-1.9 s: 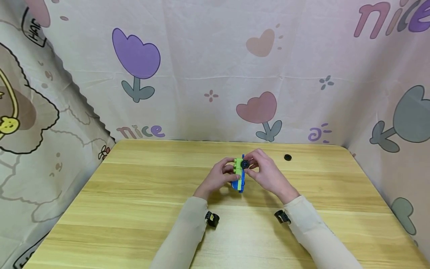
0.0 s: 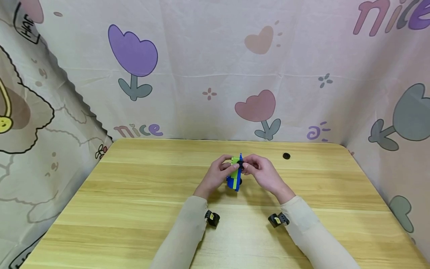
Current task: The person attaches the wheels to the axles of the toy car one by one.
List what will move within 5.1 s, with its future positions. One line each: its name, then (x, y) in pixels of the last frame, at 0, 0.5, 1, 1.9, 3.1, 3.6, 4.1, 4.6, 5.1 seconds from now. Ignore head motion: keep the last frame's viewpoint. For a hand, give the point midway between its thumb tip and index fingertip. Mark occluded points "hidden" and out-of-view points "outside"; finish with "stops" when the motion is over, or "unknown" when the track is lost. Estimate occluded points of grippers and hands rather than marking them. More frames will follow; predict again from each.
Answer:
black toy wheel: (286, 155) (286, 155) (286, 155) (286, 155) (287, 155) (287, 157) (286, 157) (280, 158) (276, 161)
right hand: (238, 165) (240, 164) (242, 162) (280, 156) (283, 155) (283, 158) (282, 158) (278, 160) (273, 163)

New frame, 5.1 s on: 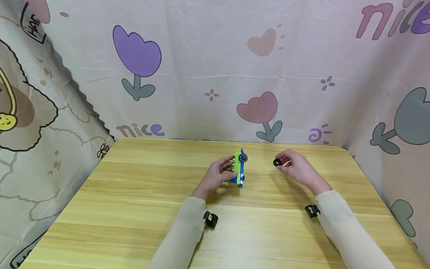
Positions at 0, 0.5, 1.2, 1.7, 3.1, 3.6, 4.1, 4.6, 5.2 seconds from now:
black toy wheel: (277, 162) (275, 165) (267, 169) (261, 172) (250, 177) (245, 178) stops
right hand: (275, 164) (271, 167) (263, 170) (257, 175) (246, 180) (241, 181) stops

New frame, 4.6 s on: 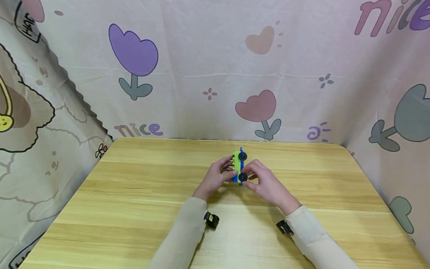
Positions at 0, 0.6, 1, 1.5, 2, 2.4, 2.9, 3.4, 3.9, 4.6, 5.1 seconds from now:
green and blue toy car: (238, 167) (238, 166) (238, 165) (237, 165) (237, 164) (238, 165) (239, 166) (239, 168) (244, 172) (244, 175) (244, 179)
black toy wheel: (243, 156) (242, 155) (242, 155) (241, 155) (242, 155) (243, 155) (244, 156) (245, 159) (251, 163) (253, 169) (255, 175)
black toy wheel: (243, 177) (243, 176) (242, 176) (241, 176) (242, 177) (242, 177) (241, 178) (241, 180) (243, 184) (242, 188) (239, 190)
left hand: (232, 164) (234, 165) (234, 165) (234, 164) (234, 164) (235, 165) (233, 163) (232, 166) (237, 169) (238, 174) (238, 176)
right hand: (238, 180) (238, 179) (239, 176) (239, 176) (240, 177) (241, 177) (241, 179) (252, 164) (249, 153) (245, 160) (248, 166)

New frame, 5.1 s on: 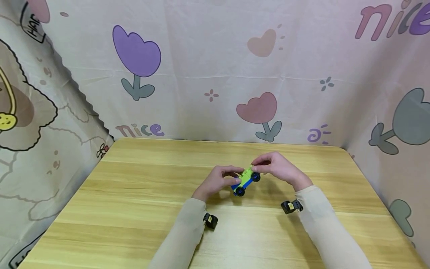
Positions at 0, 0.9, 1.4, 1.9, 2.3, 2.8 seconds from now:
green and blue toy car: (245, 180) (246, 165) (245, 163) (243, 157) stops
black toy wheel: (256, 176) (256, 172) (254, 170) (251, 164) stops
black toy wheel: (240, 191) (235, 174) (235, 170) (233, 163) stops
left hand: (239, 177) (227, 166) (228, 162) (227, 157) stops
right hand: (249, 168) (255, 162) (254, 161) (252, 156) (251, 155) (249, 158)

